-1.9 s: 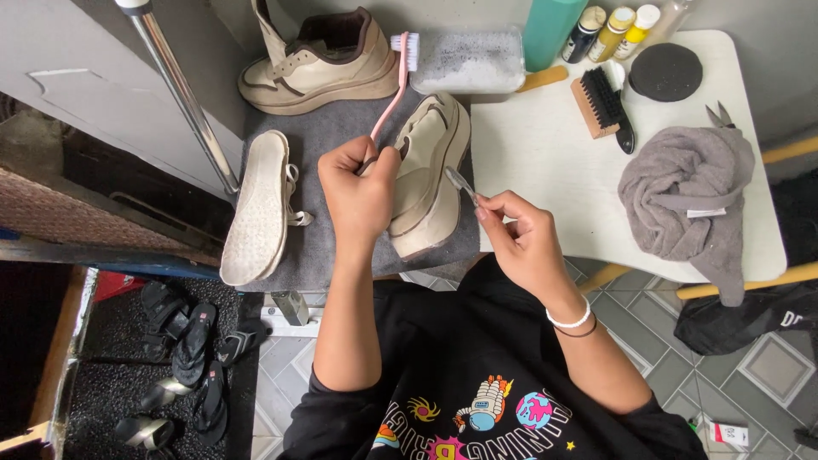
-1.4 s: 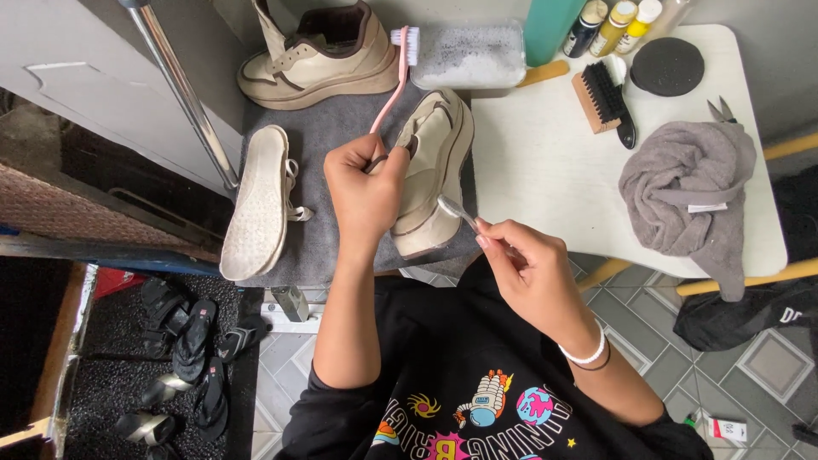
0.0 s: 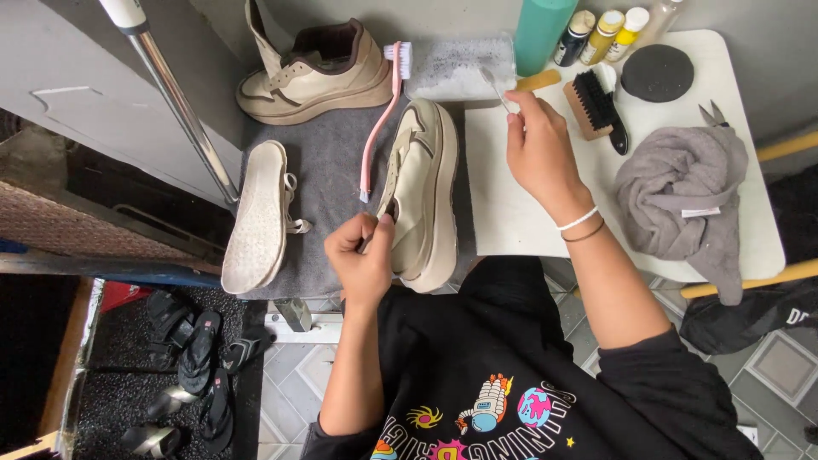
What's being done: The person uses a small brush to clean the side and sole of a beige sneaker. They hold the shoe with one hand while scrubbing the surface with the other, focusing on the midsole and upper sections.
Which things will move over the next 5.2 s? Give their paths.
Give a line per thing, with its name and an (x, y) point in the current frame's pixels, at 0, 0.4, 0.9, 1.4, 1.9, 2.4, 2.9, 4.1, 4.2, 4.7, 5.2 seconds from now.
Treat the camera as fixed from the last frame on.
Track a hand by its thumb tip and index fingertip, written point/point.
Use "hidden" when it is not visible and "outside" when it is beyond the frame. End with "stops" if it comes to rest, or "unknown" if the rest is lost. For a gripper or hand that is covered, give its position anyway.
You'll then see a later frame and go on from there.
small gray toothbrush: (501, 93) (498, 114) (476, 97) (466, 108) (477, 115) (458, 111) (457, 107) (462, 107) (469, 108) (515, 170) (481, 226)
left hand: (384, 217)/(369, 255) (384, 236)/(367, 276) (398, 257)/(367, 274) (416, 272)/(368, 280) (415, 263)/(373, 280) (420, 264)/(377, 281) (418, 261)/(376, 280) (426, 253)/(381, 280) (427, 247)/(386, 276) (416, 217)/(378, 252) (403, 210)/(378, 244)
right hand: (516, 114)/(508, 96) (517, 145)/(511, 127) (501, 138)/(486, 111) (484, 130)/(473, 116) (491, 147)/(485, 133) (481, 145)/(470, 126) (486, 138)/(471, 121) (477, 129)/(471, 120) (486, 136)/(478, 128) (537, 190)/(527, 180) (503, 240)/(494, 238)

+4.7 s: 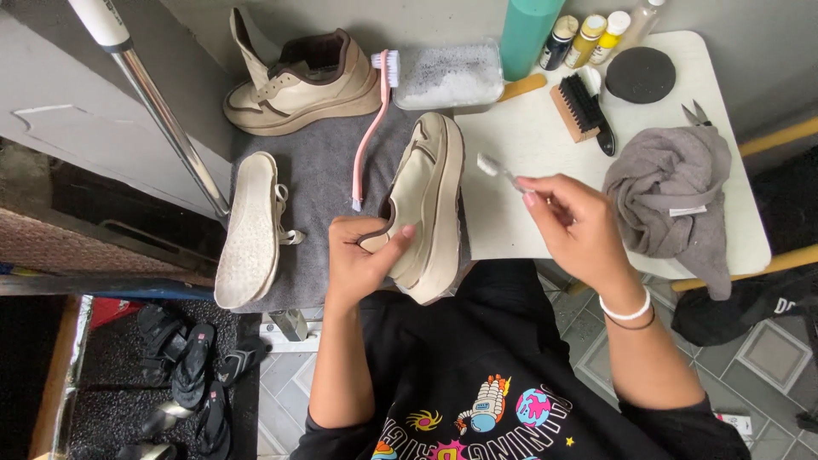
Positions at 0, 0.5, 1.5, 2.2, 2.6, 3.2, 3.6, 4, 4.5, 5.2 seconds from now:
beige platform sneaker: (427, 207) (419, 206) (422, 212) (429, 208) (430, 206) (428, 209) (423, 206) (421, 231) (426, 274) (415, 195)
small gray toothbrush: (506, 176) (475, 233) (458, 239) (469, 226) (463, 241) (459, 250) (455, 241) (461, 259) (475, 278) (448, 233)
left hand: (409, 227)/(373, 263) (396, 220)/(372, 254) (396, 228)/(378, 257) (399, 228)/(377, 258) (404, 230)/(378, 258) (404, 231)/(377, 262) (393, 225)/(367, 253) (395, 247)/(364, 274) (402, 294)/(350, 305) (385, 210)/(356, 236)
right hand: (528, 196)/(518, 186) (496, 246)/(487, 246) (481, 248)/(475, 254) (492, 239)/(486, 248) (491, 248)/(487, 257) (487, 254)/(481, 263) (483, 234)/(479, 244) (490, 264)/(489, 274) (498, 290)/(489, 290) (471, 239)/(471, 252)

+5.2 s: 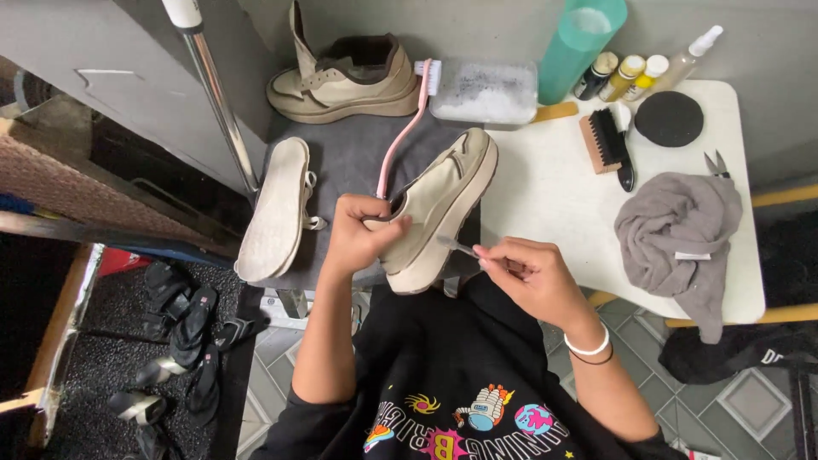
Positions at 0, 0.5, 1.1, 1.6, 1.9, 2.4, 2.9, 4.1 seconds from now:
small gray toothbrush: (464, 249) (477, 234) (468, 257) (479, 229) (476, 221) (485, 207) (477, 214) (502, 214)
left hand: (408, 219)/(379, 240) (405, 208)/(382, 228) (411, 204)/(384, 225) (409, 204)/(384, 224) (409, 200)/(384, 221) (407, 196)/(385, 216) (402, 196)/(385, 214) (414, 198)/(393, 220)
right hand: (485, 259)/(483, 270) (496, 247)/(490, 254) (485, 269)/(483, 281) (494, 243)/(490, 255) (495, 237)/(486, 247) (501, 222)/(495, 230) (494, 225)/(489, 241) (521, 231)/(513, 234)

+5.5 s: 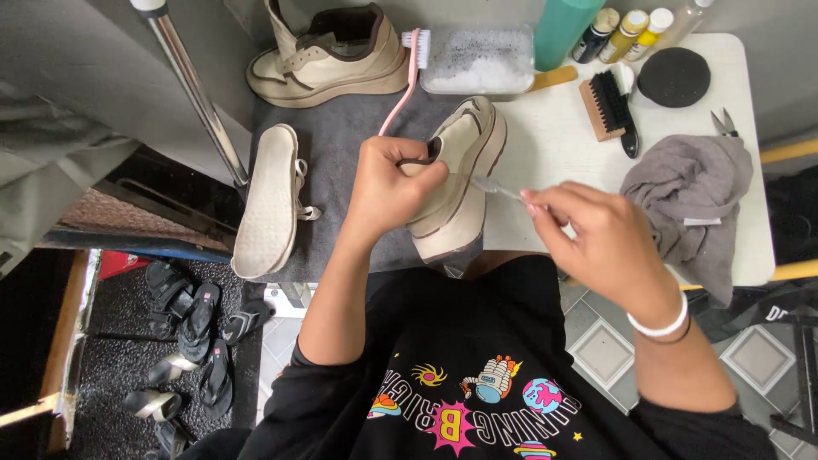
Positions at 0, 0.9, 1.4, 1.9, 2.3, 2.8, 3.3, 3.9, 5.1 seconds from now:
beige platform sneaker: (456, 176) (473, 180) (461, 178) (447, 173) (444, 178) (434, 178) (431, 179) stops
small gray toothbrush: (504, 192) (508, 240) (532, 211) (469, 261) (480, 206) (472, 206) (465, 214) (457, 215) (453, 210)
left hand: (433, 167)/(413, 193) (460, 172)/(419, 182) (437, 163)/(397, 177) (414, 170)/(400, 195) (406, 189)/(385, 214) (394, 191)/(367, 214) (397, 193)/(372, 220) (385, 177)/(359, 207) (391, 181)/(368, 207)
right hand: (535, 204)/(526, 211) (576, 277)/(534, 251) (558, 234)/(558, 246) (497, 275)/(494, 285) (501, 218)/(500, 227) (485, 213)/(487, 228) (482, 219)/(477, 227) (468, 228)/(466, 234) (472, 220)/(464, 227)

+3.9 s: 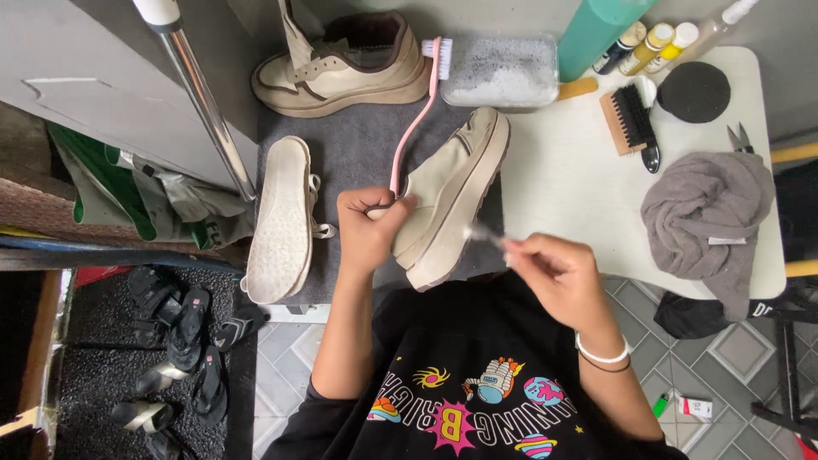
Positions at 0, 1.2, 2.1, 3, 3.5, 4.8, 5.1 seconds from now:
beige platform sneaker: (450, 197) (456, 200) (491, 203) (477, 206) (464, 203) stops
small gray toothbrush: (493, 239) (490, 235) (515, 282) (512, 244) (518, 207) stops
left hand: (413, 196)/(386, 229) (419, 201)/(397, 230) (457, 191)/(439, 220) (437, 197)/(421, 227) (424, 199)/(408, 227) (417, 194)/(405, 220) (419, 193)/(404, 219)
right hand: (505, 252)/(503, 259) (510, 245)/(502, 254) (548, 294)/(544, 309) (536, 255)/(530, 264) (538, 221)/(535, 232) (529, 224)/(525, 240) (534, 219)/(528, 234)

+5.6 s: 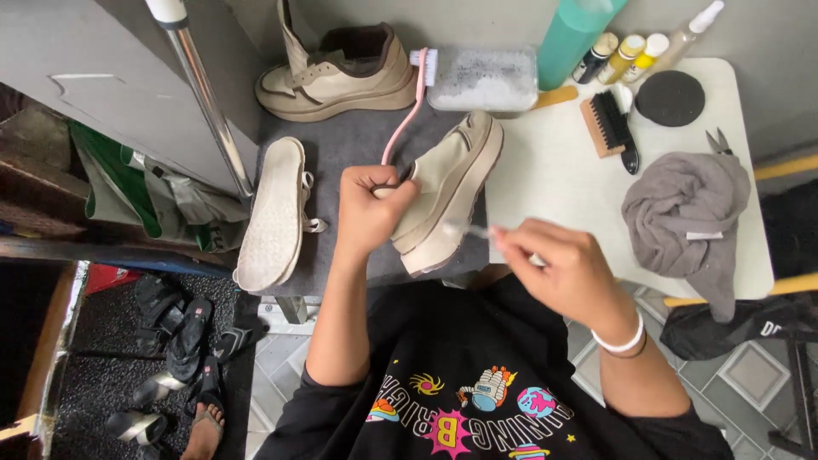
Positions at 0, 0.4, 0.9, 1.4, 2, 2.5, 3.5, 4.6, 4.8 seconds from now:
beige platform sneaker: (446, 192) (456, 190) (456, 190) (462, 194) (469, 196) (487, 201) (464, 187) (449, 177) (446, 176)
small gray toothbrush: (476, 231) (473, 253) (499, 221) (520, 211) (500, 236) (493, 285) (493, 265) (458, 252) (482, 248)
left hand: (409, 185)/(394, 207) (422, 181)/(402, 205) (420, 176)/(404, 200) (427, 180)/(411, 205) (439, 182)/(422, 209) (468, 188)/(429, 197) (431, 161)/(421, 184) (421, 136)/(409, 162) (416, 141)/(407, 163)
right hand: (501, 239)/(501, 254) (503, 265)/(506, 282) (516, 243)/(514, 258) (540, 234)/(536, 244) (519, 258)/(516, 269) (513, 311)/(516, 301) (512, 278)/(508, 281) (488, 255)/(485, 259) (505, 249)/(501, 252)

